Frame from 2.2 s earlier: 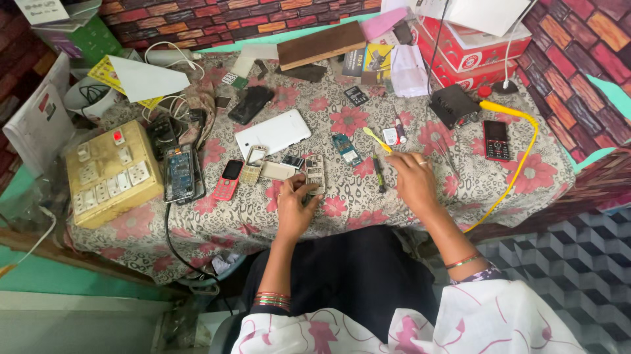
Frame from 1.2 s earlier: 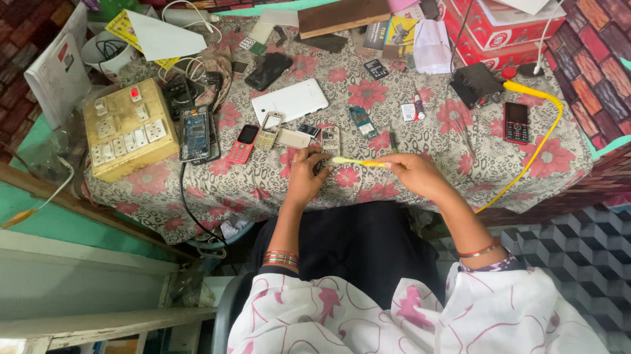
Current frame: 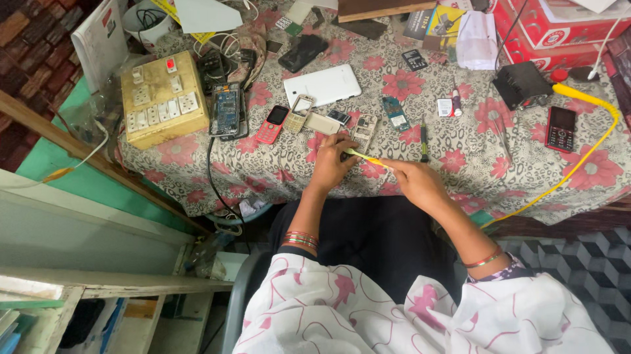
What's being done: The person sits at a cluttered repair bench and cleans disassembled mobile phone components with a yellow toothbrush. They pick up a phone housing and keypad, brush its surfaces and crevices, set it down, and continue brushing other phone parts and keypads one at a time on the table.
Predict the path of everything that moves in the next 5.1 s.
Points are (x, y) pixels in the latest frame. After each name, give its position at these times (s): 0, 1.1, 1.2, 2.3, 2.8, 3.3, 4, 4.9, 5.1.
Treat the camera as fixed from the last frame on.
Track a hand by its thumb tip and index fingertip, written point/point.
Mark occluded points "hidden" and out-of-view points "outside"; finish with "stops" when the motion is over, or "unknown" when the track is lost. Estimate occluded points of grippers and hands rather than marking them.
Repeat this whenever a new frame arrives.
yellow toothbrush: (375, 161) (397, 151) (395, 146) (366, 119) (366, 111) (363, 123) (374, 181) (347, 229) (355, 232)
beige phone housing frame: (364, 131) (364, 131) (364, 131) (364, 131) (364, 131) (364, 131) (341, 120) (332, 179) (334, 182)
left hand: (358, 160)/(356, 145) (372, 161)/(361, 138) (371, 160)/(363, 140) (342, 135)/(335, 132) (339, 128)/(333, 125) (341, 124)/(333, 118) (337, 130)/(341, 138) (302, 195)/(323, 185) (306, 201)/(327, 192)
right hand: (393, 169)/(380, 157) (417, 160)/(407, 149) (414, 156)/(406, 147) (376, 126)/(372, 120) (375, 118)/(373, 112) (372, 135)/(371, 128) (381, 198)/(380, 190) (362, 239)/(360, 232) (370, 242)/(367, 235)

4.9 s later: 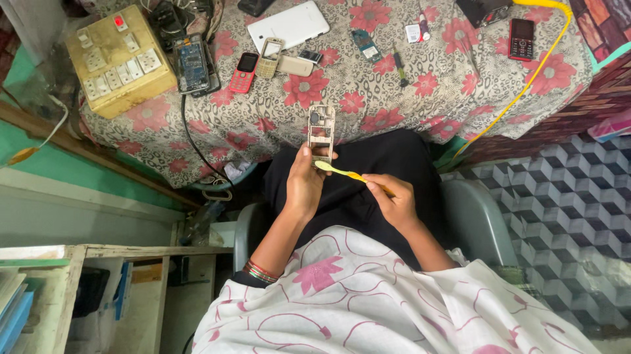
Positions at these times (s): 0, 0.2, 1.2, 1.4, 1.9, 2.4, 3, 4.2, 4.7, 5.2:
yellow toothbrush: (353, 175) (361, 177) (374, 179) (368, 184) (363, 182) (371, 190) (352, 196) (383, 161) (377, 162) (385, 161)
beige phone housing frame: (320, 137) (324, 139) (335, 147) (335, 147) (330, 143) (339, 156) (329, 158) (350, 165) (340, 157) (344, 156)
left hand: (303, 148)/(321, 135) (309, 153)/(327, 141) (324, 156)/(345, 147) (327, 157)/(345, 145) (320, 158)/(336, 143) (329, 167)/(346, 154) (315, 173)/(332, 160) (329, 167)/(349, 168) (322, 159)/(343, 157) (326, 157)/(346, 155)
right hand: (370, 182)/(366, 176) (378, 184)/(374, 177) (389, 184)/(386, 176) (381, 191)/(377, 182) (377, 189)/(374, 180) (385, 195)/(382, 186) (366, 205)/(362, 194) (396, 173)/(395, 162) (389, 175)/(388, 164) (398, 172)/(396, 163)

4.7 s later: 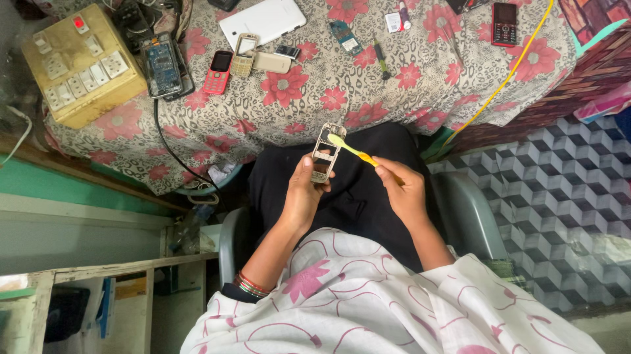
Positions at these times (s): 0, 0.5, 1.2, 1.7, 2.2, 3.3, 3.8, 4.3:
yellow toothbrush: (364, 156) (372, 154) (356, 171) (364, 178) (359, 191) (366, 198) (374, 186) (366, 191)
beige phone housing frame: (326, 152) (331, 151) (321, 139) (332, 146) (338, 154) (335, 159) (333, 157) (330, 158)
left hand: (306, 156)/(328, 153) (310, 155)/(332, 151) (306, 151)/(323, 138) (317, 159)/(335, 146) (320, 164)/(341, 153) (317, 169)/(340, 157) stops
right hand: (377, 169)/(375, 158) (386, 166)/(384, 156) (373, 180)/(367, 171) (382, 187)/(377, 179) (372, 200)/(368, 190) (382, 204)/(375, 196) (389, 195)/(383, 187) (381, 201)/(377, 192)

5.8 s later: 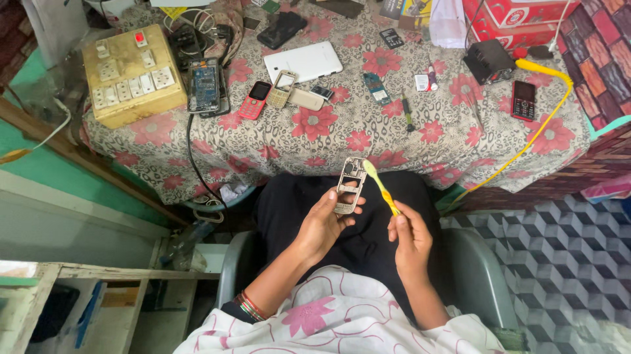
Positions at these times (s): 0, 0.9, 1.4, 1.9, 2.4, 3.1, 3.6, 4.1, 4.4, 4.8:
yellow toothbrush: (386, 197) (388, 200) (403, 197) (381, 205) (382, 203) (388, 204) (369, 208) (371, 206) (357, 212) (343, 225)
beige phone housing frame: (350, 186) (351, 188) (352, 191) (353, 194) (351, 194) (350, 192) (342, 187) (346, 187) (346, 185) (335, 182)
left hand: (332, 190)/(355, 185) (332, 193)/(353, 189) (333, 195)/(355, 192) (334, 198)/(356, 196) (333, 197)/(356, 194) (342, 210)/(343, 186) (337, 201)/(334, 179) (338, 202)/(337, 179) (320, 190)/(335, 177) (305, 186)/(324, 173)
right hand: (400, 218)/(396, 205) (402, 221)/(397, 209) (410, 223)/(409, 210) (391, 232)/(388, 213) (394, 229)/(390, 211) (398, 229)/(394, 211) (382, 231)/(376, 213) (384, 229)/(378, 212) (373, 233)/(366, 217) (366, 241)/(356, 226)

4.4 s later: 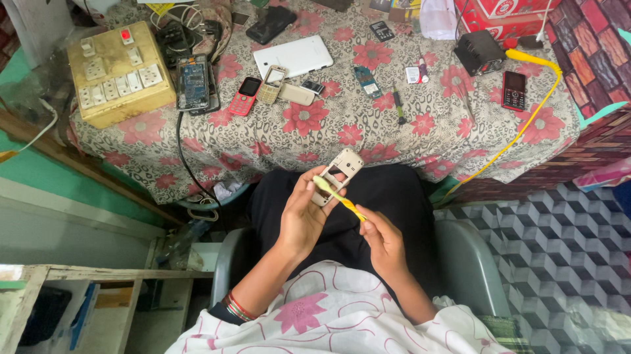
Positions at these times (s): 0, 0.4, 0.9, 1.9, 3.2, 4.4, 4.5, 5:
yellow toothbrush: (348, 204) (335, 216) (346, 209) (393, 136) (371, 128) (347, 95) stops
beige phone housing frame: (335, 177) (325, 174) (326, 169) (324, 133) (348, 90) stops
left hand: (310, 182)/(325, 169) (294, 179)/(314, 165) (300, 174)/(313, 161) (319, 158)/(313, 129) (323, 91)/(321, 63) (323, 99)/(313, 82) (322, 96)/(313, 81) (316, 93)/(312, 84)
right hand: (364, 224)/(357, 208) (357, 232)/(347, 217) (368, 225)/(360, 211) (398, 160)/(397, 145) (378, 150)/(377, 137) (358, 104)/(359, 97) stops

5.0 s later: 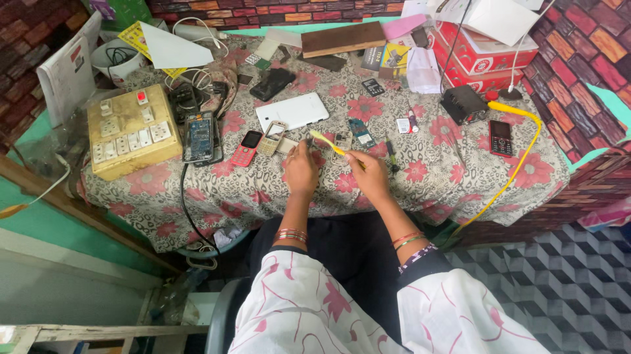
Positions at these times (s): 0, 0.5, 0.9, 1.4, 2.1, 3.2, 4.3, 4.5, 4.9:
yellow toothbrush: (337, 149) (336, 152) (339, 148) (332, 160) (332, 154) (354, 133) (375, 118) (376, 124) (383, 125)
small phone display screen: (307, 145) (304, 146) (299, 148) (301, 153) (299, 148) (281, 143) (286, 149) (287, 150) (296, 150)
left hand: (310, 148)/(307, 140) (309, 152)/(306, 145) (301, 149)/(298, 141) (303, 151)/(302, 140) (292, 144)/(297, 138) (282, 143)/(279, 131) (287, 143)/(277, 128) (288, 145)/(280, 129) (298, 141)/(295, 129)
right hand: (348, 157)/(349, 152) (348, 159)/(347, 155) (351, 155)/(349, 152) (344, 166)/(340, 158) (345, 163)/(342, 156) (368, 145)/(362, 139) (355, 142)/(370, 126) (354, 142)/(372, 126) (358, 143)/(376, 131)

